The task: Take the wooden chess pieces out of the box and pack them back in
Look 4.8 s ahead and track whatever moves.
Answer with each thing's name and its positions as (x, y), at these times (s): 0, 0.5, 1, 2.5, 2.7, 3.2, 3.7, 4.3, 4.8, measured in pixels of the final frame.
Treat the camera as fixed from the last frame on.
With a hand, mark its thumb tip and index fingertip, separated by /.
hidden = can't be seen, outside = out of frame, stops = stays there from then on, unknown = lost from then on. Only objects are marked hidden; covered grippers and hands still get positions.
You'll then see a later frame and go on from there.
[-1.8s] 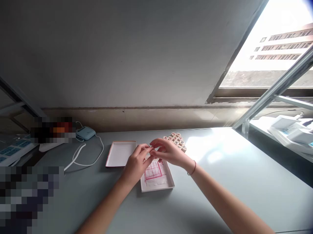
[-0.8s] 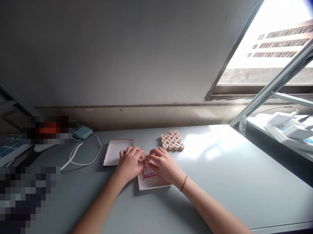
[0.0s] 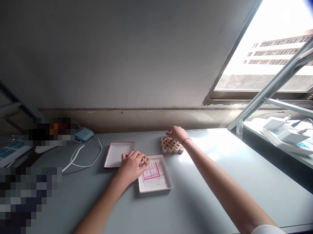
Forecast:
round wooden chess piece, red character: hidden hidden (155, 144) (155, 159) stops
round wooden chess piece, red character: hidden hidden hidden hidden hidden hidden (160, 147) (170, 148) (161, 159)
left hand: (143, 164)/(146, 160) (149, 163)/(150, 152) (156, 150)/(158, 143) (151, 164)/(153, 159) (152, 164)/(154, 158) (153, 163)/(155, 160) (159, 158)/(158, 146) (161, 165)/(162, 166) (151, 163)/(153, 157)
right hand: (169, 134)/(169, 133) (170, 137)/(169, 135) (153, 146)/(154, 145) (157, 162)/(157, 164) (159, 159)/(159, 158) (175, 136)/(176, 136) (157, 151)/(159, 152) (169, 150)/(169, 147) (164, 162)/(162, 165)

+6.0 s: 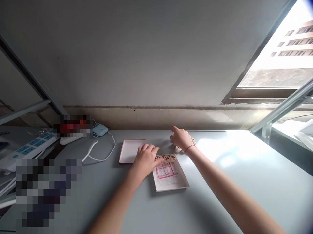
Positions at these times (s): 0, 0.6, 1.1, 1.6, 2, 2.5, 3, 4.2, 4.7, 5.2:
round wooden chess piece, red character: hidden (165, 137) (172, 153) (172, 157) (166, 163) (157, 165) stops
round wooden chess piece, red character: hidden hidden hidden hidden hidden hidden hidden (166, 155) (174, 151) (169, 163)
left hand: (162, 159)/(159, 151) (159, 150)/(161, 140) (153, 164)/(158, 162) (157, 169)/(157, 171) (156, 164)/(158, 166) (151, 155)/(154, 156) (150, 155)/(154, 156) (164, 165)/(167, 157) (161, 170)/(164, 170) (161, 169)/(162, 168)
right hand: (175, 137)/(173, 133) (164, 139)/(164, 137) (171, 155)/(172, 153) (172, 162)/(170, 159) (170, 169)/(162, 166) (163, 169)/(158, 169) (160, 169)/(157, 172) (164, 159)/(164, 157) (173, 154)/(171, 153) (168, 168)/(166, 166)

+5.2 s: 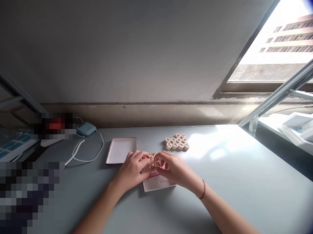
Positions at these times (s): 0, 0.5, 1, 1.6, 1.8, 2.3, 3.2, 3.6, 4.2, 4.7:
round wooden chess piece, red character: hidden hidden hidden (175, 131) (171, 132) (167, 148) (168, 148) (165, 155) (159, 161) (158, 159)
left hand: (150, 168)/(151, 167) (145, 167)/(152, 160) (146, 170)/(151, 157) (162, 191)/(157, 159) (168, 197)/(169, 194) (158, 184)/(166, 185) (158, 162)/(162, 161) (160, 163)/(160, 158) (158, 165)/(154, 151) (155, 164)/(155, 151)
right hand: (157, 167)/(155, 165) (155, 166)/(152, 168) (172, 135)/(172, 135) (175, 133)/(176, 134) (170, 133)/(171, 133) (164, 150)/(164, 150) (168, 149)/(166, 148) (167, 158)/(163, 155) (164, 163)/(162, 164) (177, 135)/(178, 137)

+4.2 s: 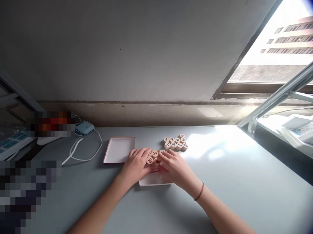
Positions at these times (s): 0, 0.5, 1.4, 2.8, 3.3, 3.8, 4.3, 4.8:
round wooden chess piece, red character: (181, 136) (181, 137) (163, 149) (162, 159) stops
round wooden chess piece, black character: hidden hidden hidden hidden hidden (147, 147) (155, 150) (154, 155)
left hand: (155, 164)/(152, 151) (152, 164)/(153, 151) (164, 157)/(167, 145) (152, 189)/(149, 152) (150, 188)/(149, 150) (147, 160)/(148, 145) (146, 168)/(146, 170) (145, 171)/(148, 172)
right hand: (162, 163)/(160, 164) (175, 135)/(176, 136) (163, 152)/(163, 152) (164, 163)/(164, 163) (163, 139)/(162, 138) (146, 149)/(147, 148) (154, 149)/(155, 150) (155, 160)/(150, 157)

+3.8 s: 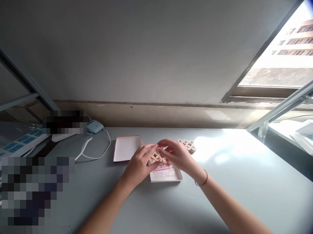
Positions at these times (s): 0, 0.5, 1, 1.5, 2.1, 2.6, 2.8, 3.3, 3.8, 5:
round wooden chess piece, black character: (158, 148) (166, 151) (164, 155) (153, 163) (153, 164) (153, 164) hidden hidden hidden hidden
round wooden chess piece, black character: hidden hidden hidden hidden hidden (177, 133) (168, 145) (173, 150) (164, 166) (159, 166)
left hand: (159, 160)/(159, 145) (156, 167)/(156, 169) (155, 170)/(157, 172) (145, 158)/(147, 160) (149, 168)/(152, 156) (159, 165)/(160, 149) (166, 158)/(169, 144) (157, 168)/(162, 169) (154, 161)/(157, 164) (151, 160)/(156, 161)
right hand: (157, 149)/(158, 148) (166, 150)/(165, 151) (165, 160)/(161, 157) (155, 168)/(153, 168) (178, 140)/(178, 138) (175, 135)/(176, 133) (168, 148)/(166, 144) (174, 151)/(173, 150) (167, 169)/(163, 170) (185, 141)/(186, 142)

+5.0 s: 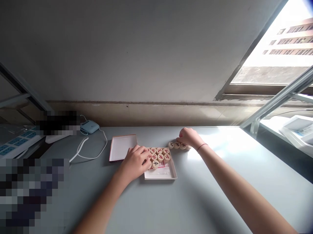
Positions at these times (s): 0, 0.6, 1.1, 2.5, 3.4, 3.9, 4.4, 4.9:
round wooden chess piece, black character: (179, 138) (166, 151) (169, 156) (162, 163) stops
round wooden chess piece, black character: hidden (190, 140) (190, 140) (186, 135) (182, 143) (174, 158) (169, 165) (169, 162)
left hand: (147, 159)/(151, 159) (162, 163)/(165, 157) (162, 166)/(161, 169) (157, 163)/(159, 163) (164, 165)/(165, 164) (166, 167)/(165, 168) (157, 180)/(156, 181) (160, 177)/(160, 180)
right hand: (180, 139)/(181, 140) (166, 152)/(162, 152) (172, 162)/(166, 156) (184, 136)/(185, 138) (181, 144)/(178, 143) (172, 162)/(172, 161) (173, 168)/(171, 170) (175, 147)/(167, 141)

